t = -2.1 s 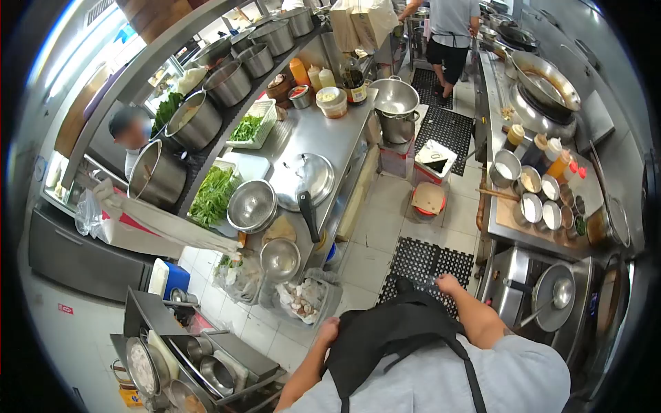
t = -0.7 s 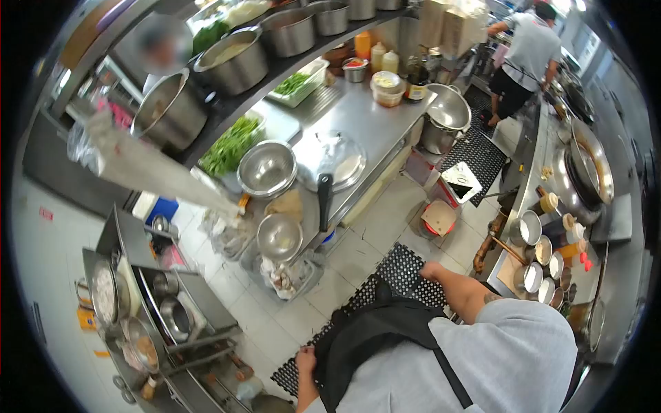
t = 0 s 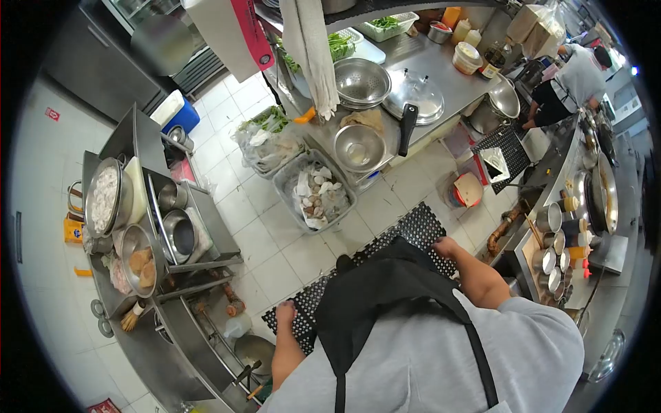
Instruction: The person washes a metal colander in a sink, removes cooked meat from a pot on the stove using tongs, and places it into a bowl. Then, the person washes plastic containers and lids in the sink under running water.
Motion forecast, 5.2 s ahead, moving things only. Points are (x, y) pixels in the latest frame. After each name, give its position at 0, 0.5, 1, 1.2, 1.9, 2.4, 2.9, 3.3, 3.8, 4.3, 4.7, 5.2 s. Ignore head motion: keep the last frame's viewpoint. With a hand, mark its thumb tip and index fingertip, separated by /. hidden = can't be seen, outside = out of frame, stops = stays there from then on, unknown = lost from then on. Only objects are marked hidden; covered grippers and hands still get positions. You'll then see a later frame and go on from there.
small white bowl of chopped garlic: (469, 53) (469, 53) (469, 53) (468, 50) (464, 50) (441, 42) (437, 50) stops
round translucent plastic container: (465, 63) (465, 63) (465, 63) (465, 63) (465, 63) (465, 63) (465, 63) (465, 62) (467, 72) (430, 101) (347, 167) (291, 215)
round clear plastic lid: (468, 58) (468, 58) (468, 58) (468, 58) (468, 58) (468, 58) (468, 58) (467, 58) (468, 67) (432, 96) (347, 162) (317, 170)
left hand: (290, 301)/(294, 306) (329, 264)/(328, 268) (425, 172)/(418, 178) (443, 171)/(434, 178) (485, 73)/(479, 76) (481, 94)/(474, 97) (455, 128)/(448, 132) (467, 108)/(459, 109) (454, 102)/(448, 105) (410, 100)/(420, 86) (321, 186)/(329, 158) (270, 232)/(277, 212)
right hand: (433, 248)/(433, 249) (442, 217)/(444, 220) (484, 76)/(487, 74) (474, 51)/(481, 44) (466, 52)/(477, 42) (444, 44)/(451, 33) (465, 53)/(470, 50) (476, 64)/(478, 70) (482, 72)/(482, 73) (457, 73)/(447, 72) (335, 128)/(335, 124) (324, 146)/(326, 141)

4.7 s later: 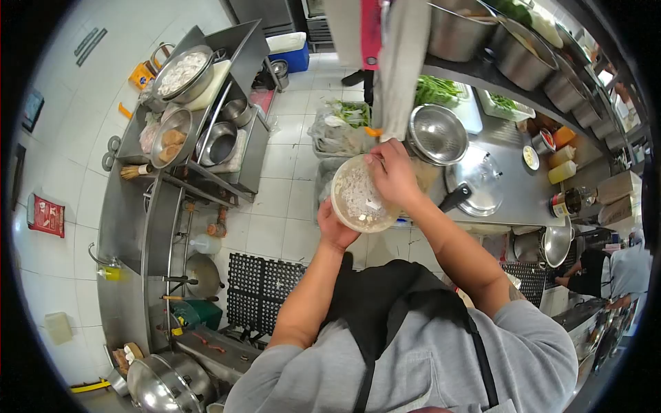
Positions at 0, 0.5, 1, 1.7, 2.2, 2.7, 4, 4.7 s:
round translucent plastic container: (365, 196) (305, 198) (318, 185) (219, 193) (126, 263) (121, 307) (130, 243) (137, 248)
round clear plastic lid: (366, 192) (338, 180) (400, 222) (293, 177) (137, 225) (128, 286) stops
left hand: (328, 194)/(353, 178) (274, 197)/(292, 187) (311, 179)/(297, 162) (185, 208)/(197, 190) (114, 281)/(115, 264) (111, 315)/(115, 304) (111, 240)/(108, 235) (121, 242)/(125, 243)
right hand: (371, 158)/(375, 154) (353, 165)/(358, 162) (418, 213)/(421, 215) (293, 175)/(299, 174) (128, 228)/(129, 224) (102, 255)/(102, 252) (132, 248)/(135, 252) (123, 237)/(125, 237)

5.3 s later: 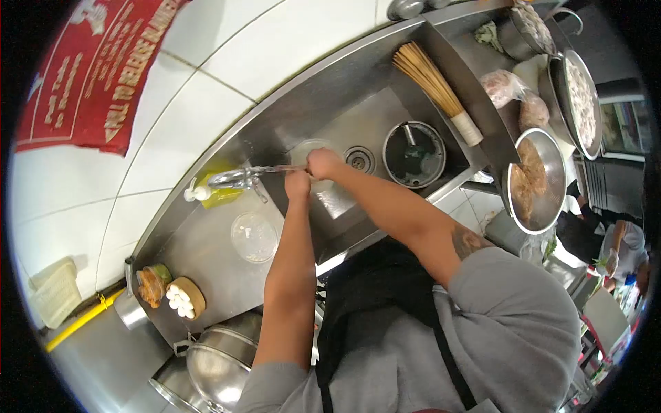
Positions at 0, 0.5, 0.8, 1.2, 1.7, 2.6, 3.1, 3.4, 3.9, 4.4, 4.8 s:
round translucent plastic container: (313, 165) (307, 166) (312, 163) (308, 161) (323, 172) (317, 146) (316, 148) (324, 145) stops
round clear plastic lid: (254, 236) (254, 236) (254, 236) (254, 236) (254, 236) (254, 236) (263, 239) (280, 234) (309, 142) (302, 164) (317, 152)
left hand: (301, 167)/(299, 166) (289, 151)/(286, 151) (293, 149)/(291, 150) (296, 145)/(284, 144) (307, 169)/(299, 153) (288, 195)/(280, 189) (271, 251)/(243, 255) (270, 245)/(261, 247) (298, 134)/(298, 130) (294, 154)/(301, 151) (305, 145)/(303, 138)
right hand: (311, 169)/(311, 163) (323, 194)/(315, 190) (326, 197)/(310, 187) (338, 188)/(320, 174) (301, 149)/(296, 155) (297, 161)/(299, 163) (305, 165)/(303, 161) (286, 176)/(289, 184) (309, 164)/(308, 142) (306, 161)/(301, 146) (407, 164)/(405, 162)

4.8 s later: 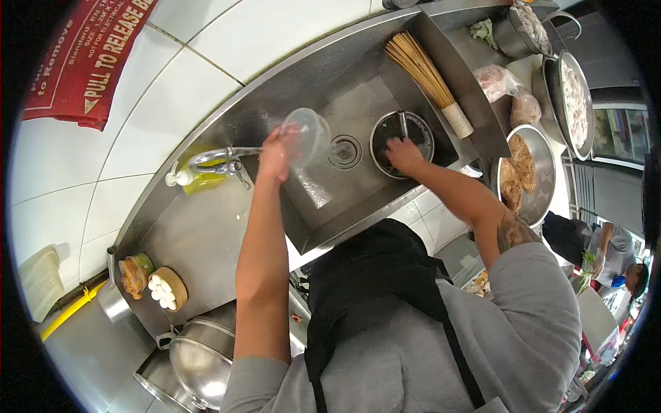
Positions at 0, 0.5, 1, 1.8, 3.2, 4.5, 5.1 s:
round clear plastic lid: (303, 138) (316, 132) (302, 141) (290, 140) (292, 153) (361, 128) (358, 136)
dark green scouring pad: (397, 148) (310, 127) (299, 128) (288, 132) (303, 127) (374, 118) (358, 140)
left hand: (291, 130)/(289, 123) (297, 130)/(309, 121) (280, 138)/(296, 132) (272, 135)/(287, 126) (268, 130)/(299, 117) (357, 119)/(354, 109) (350, 124)/(351, 116)
right hand: (394, 155)/(392, 152) (303, 128)/(306, 116) (291, 140)/(284, 122) (285, 148)/(274, 124) (289, 145)/(290, 122) (369, 119)/(374, 112) (353, 140)/(354, 130)

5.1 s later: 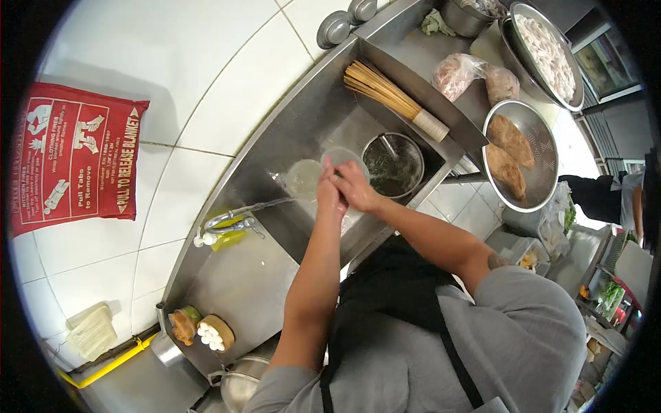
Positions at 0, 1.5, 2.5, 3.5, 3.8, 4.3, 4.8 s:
round translucent plastic container: (305, 179) (305, 179) hidden (306, 182) (300, 188) (298, 192) (319, 218)
round clear plastic lid: (344, 171) (302, 187) (273, 208) (234, 214) (254, 273) (210, 312) (210, 312)
yellow dish soap pump bottle: (224, 232) (224, 232) (224, 232) (224, 232) (224, 232) (221, 232) (223, 250)
dark green scouring pad: (342, 176) (310, 166) (386, 169) stops
left hand: (330, 164)/(332, 156) (293, 164)/(316, 155) (267, 189)/(273, 180) (257, 195)/(255, 188) (269, 267)/(265, 262) (211, 253)/(188, 252) (201, 265)/(197, 267)
right hand: (334, 178)/(335, 168) (302, 175)/(305, 158) (294, 177)/(298, 178) (302, 186)/(302, 180) (321, 202)/(321, 198) (313, 200)/(311, 196) (316, 195)/(320, 198)

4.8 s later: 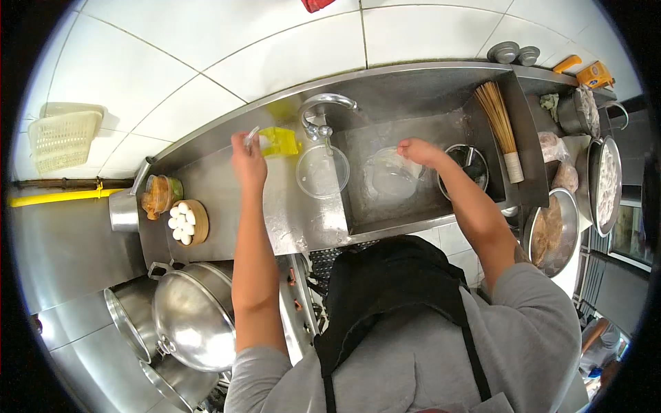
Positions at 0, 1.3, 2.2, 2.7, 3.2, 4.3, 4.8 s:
round translucent plastic container: (393, 172) (411, 149) (405, 168) (369, 168) (369, 166) (377, 172) (375, 173)
yellow dish soap pump bottle: (273, 141) (330, 175) (316, 180) (319, 179) (323, 176) (327, 174) (326, 171)
left hand: (255, 136)/(247, 136) (319, 174)/(312, 168) (301, 169)/(303, 165) (305, 150)/(308, 147) (314, 145)/(307, 139) (326, 148)/(317, 131) (323, 146)/(316, 127)
right hand: (399, 152)/(400, 157) (409, 166)/(406, 169) (413, 181)/(411, 179) (396, 168)/(400, 172) (394, 171)/(395, 174) (403, 184)/(402, 185) (402, 182)/(401, 184)

